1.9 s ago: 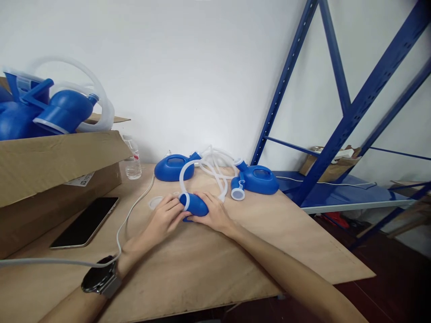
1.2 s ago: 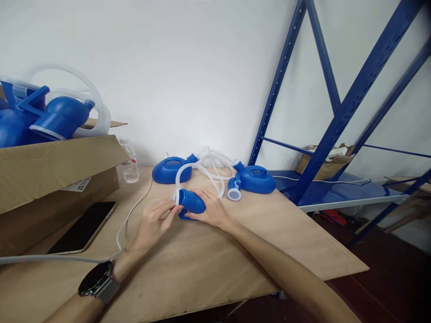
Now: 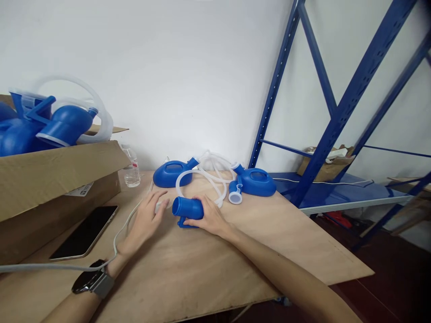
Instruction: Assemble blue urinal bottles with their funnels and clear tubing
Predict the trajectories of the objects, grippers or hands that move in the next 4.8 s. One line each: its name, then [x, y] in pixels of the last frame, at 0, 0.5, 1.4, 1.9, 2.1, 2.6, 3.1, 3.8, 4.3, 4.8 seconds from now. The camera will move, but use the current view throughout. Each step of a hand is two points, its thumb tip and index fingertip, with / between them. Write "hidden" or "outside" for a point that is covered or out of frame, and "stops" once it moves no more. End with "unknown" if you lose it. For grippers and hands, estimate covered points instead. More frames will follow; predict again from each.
blue funnel cup with handle: [189, 209] [179, 215] [176, 214] [165, 206] [175, 211] [180, 224] [172, 208] [161, 197] [143, 194] [128, 197]
clear corrugated tube: [190, 172] [185, 171] [180, 177] [178, 180] [184, 183] [176, 188] [183, 184] [195, 189] [193, 200] [183, 229]
left hand: [169, 201]/[168, 192] [172, 220]/[172, 201] [168, 207]/[166, 203] [152, 193]/[151, 200] [165, 200]/[163, 200] [168, 230]/[172, 218] [156, 192]/[158, 202] [148, 194]/[147, 188] [143, 195]/[142, 189] [137, 202]/[138, 197]
right hand: [183, 226]/[191, 198] [200, 202]/[194, 204] [193, 206]/[192, 205] [202, 204]/[197, 197] [194, 213]/[190, 201] [193, 233]/[198, 232] [192, 206]/[190, 207] [186, 208]/[197, 207] [180, 157]/[185, 154] [189, 165]/[189, 164]

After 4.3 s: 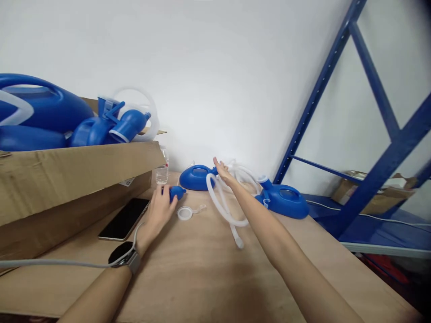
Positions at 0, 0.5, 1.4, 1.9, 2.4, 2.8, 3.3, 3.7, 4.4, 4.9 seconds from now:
blue funnel cup with handle: [174, 193] [160, 194] [154, 201] [154, 201] [154, 201] [154, 201] [154, 201] [154, 201] [175, 191] [207, 206]
clear corrugated tube: [220, 207] [208, 235] [225, 290] [227, 285] [239, 288] [240, 289] [247, 300] stops
blue urinal bottle: [197, 178] [196, 183] [200, 198] [198, 198] [200, 198] [199, 199] [200, 199] [215, 197] [220, 195] [220, 195]
translucent bottle cap with tube connector: hidden hidden [230, 182] [230, 180] [231, 180] [230, 180] [230, 179] [234, 184] [248, 201] [248, 201]
left hand: [174, 194]/[173, 188] [167, 200]/[168, 195] [191, 203]/[186, 183] [189, 202]/[184, 183] [189, 202]/[185, 183] [190, 202]/[185, 183] [187, 200]/[183, 184] [178, 200]/[180, 197] [177, 195]/[170, 181] [197, 187]/[191, 186]
right hand: [209, 163]/[212, 160] [215, 172]/[215, 171] [250, 159]/[236, 168] [229, 181]/[227, 184] [228, 180]/[227, 189] [227, 181]/[227, 187] [226, 179]/[231, 191] [238, 189]/[231, 190] [226, 211]/[231, 200] [202, 229]/[204, 174]

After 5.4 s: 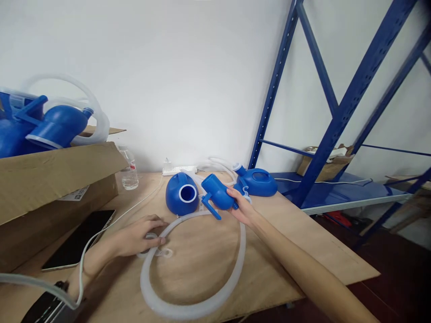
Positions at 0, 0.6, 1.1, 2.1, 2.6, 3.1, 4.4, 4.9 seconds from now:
blue funnel cup with handle: [218, 193] [215, 195] [209, 203] [210, 201] [217, 198] [194, 269] [223, 261] hidden
white plastic rim ring: hidden hidden hidden hidden [161, 194] [191, 208] [202, 222] [200, 217]
translucent funnel lid with strap: [151, 240] [143, 245] [136, 197] [179, 201] [161, 195] hidden [144, 224] [144, 224]
left hand: [165, 239]/[170, 231] [138, 259]/[159, 239] [147, 200]/[147, 181] [183, 200]/[180, 187] [160, 187]/[170, 182] [191, 217]/[194, 199] [198, 243]/[204, 212] [198, 230]/[202, 209]
right hand: [224, 189]/[219, 184] [223, 189]/[218, 188] [222, 194]/[217, 192] [224, 190]/[222, 192] [226, 188]/[224, 189] [202, 240]/[189, 218] [216, 219]/[202, 226] unknown

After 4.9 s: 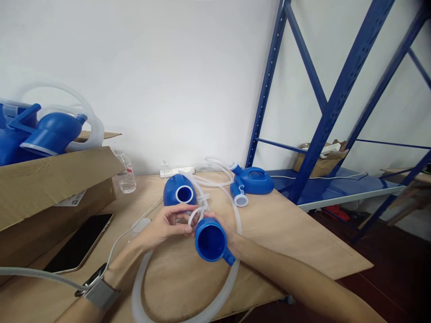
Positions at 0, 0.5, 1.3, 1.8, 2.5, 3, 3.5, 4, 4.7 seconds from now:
blue funnel cup with handle: hidden hidden [207, 215] [207, 206] [203, 205] [196, 221] [202, 227] [204, 220] [202, 221]
white plastic rim ring: [195, 216] [188, 212] [192, 214] [194, 203] [188, 199] [176, 218] hidden hidden hidden
translucent funnel lid with strap: [141, 225] [141, 225] [141, 225] [147, 215] [153, 205] [173, 220] [187, 240] [194, 230] [197, 225]
left hand: [193, 229]/[198, 209] [189, 225]/[192, 204] [195, 225]/[196, 203] [179, 209]/[180, 198] [154, 206]/[158, 199] [173, 215]/[184, 197] [186, 242]/[201, 219] [194, 229]/[191, 238] [196, 223]/[192, 235]

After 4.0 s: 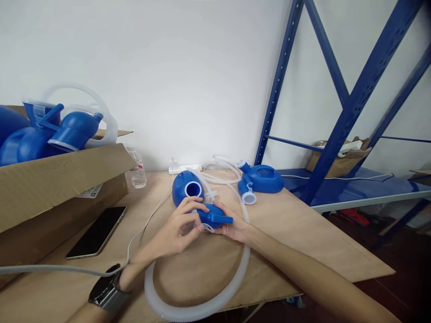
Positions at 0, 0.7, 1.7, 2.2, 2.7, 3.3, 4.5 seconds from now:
blue funnel cup with handle: [211, 216] [210, 217] [207, 227] [205, 226] [208, 227] [210, 227] [211, 226]
translucent funnel lid with strap: [202, 224] [205, 220] [204, 214] [199, 213] [203, 213] [201, 214] [204, 218]
left hand: [202, 223]/[199, 232] [204, 218]/[200, 229] [204, 209]/[194, 226] [202, 210]/[193, 225] [204, 209]/[197, 222] [206, 210]/[198, 224] [203, 217]/[200, 227]
right hand: [211, 199]/[204, 206] [210, 201]/[201, 209] [213, 217]/[201, 220] [210, 215]/[201, 216] [207, 212]/[200, 210] [205, 215]/[205, 212] [205, 218]/[210, 212]

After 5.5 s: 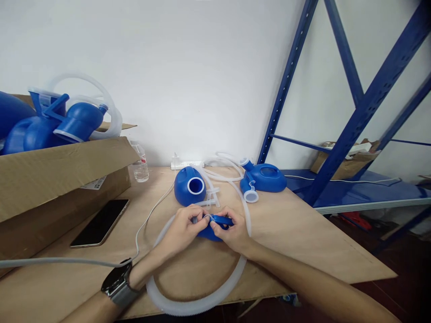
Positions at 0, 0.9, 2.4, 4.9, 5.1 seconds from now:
blue funnel cup with handle: [212, 229] [211, 233] [167, 192] [163, 192] [160, 191]
translucent funnel lid with strap: [208, 218] [195, 236] hidden hidden hidden
clear corrugated tube: [193, 308] [193, 308] [197, 308] [368, 271] [348, 310]
translucent bottle cap with tube connector: [213, 192] [213, 192] [213, 192] [227, 183] [230, 189]
left hand: [209, 216]/[195, 226] [210, 219]/[201, 228] [154, 185]/[158, 191] [150, 185]/[153, 190] [147, 184]/[153, 188]
right hand: [211, 221]/[216, 221] [211, 228]/[215, 226] [220, 204]/[208, 192] [177, 184]/[184, 184] [180, 186]/[185, 184]

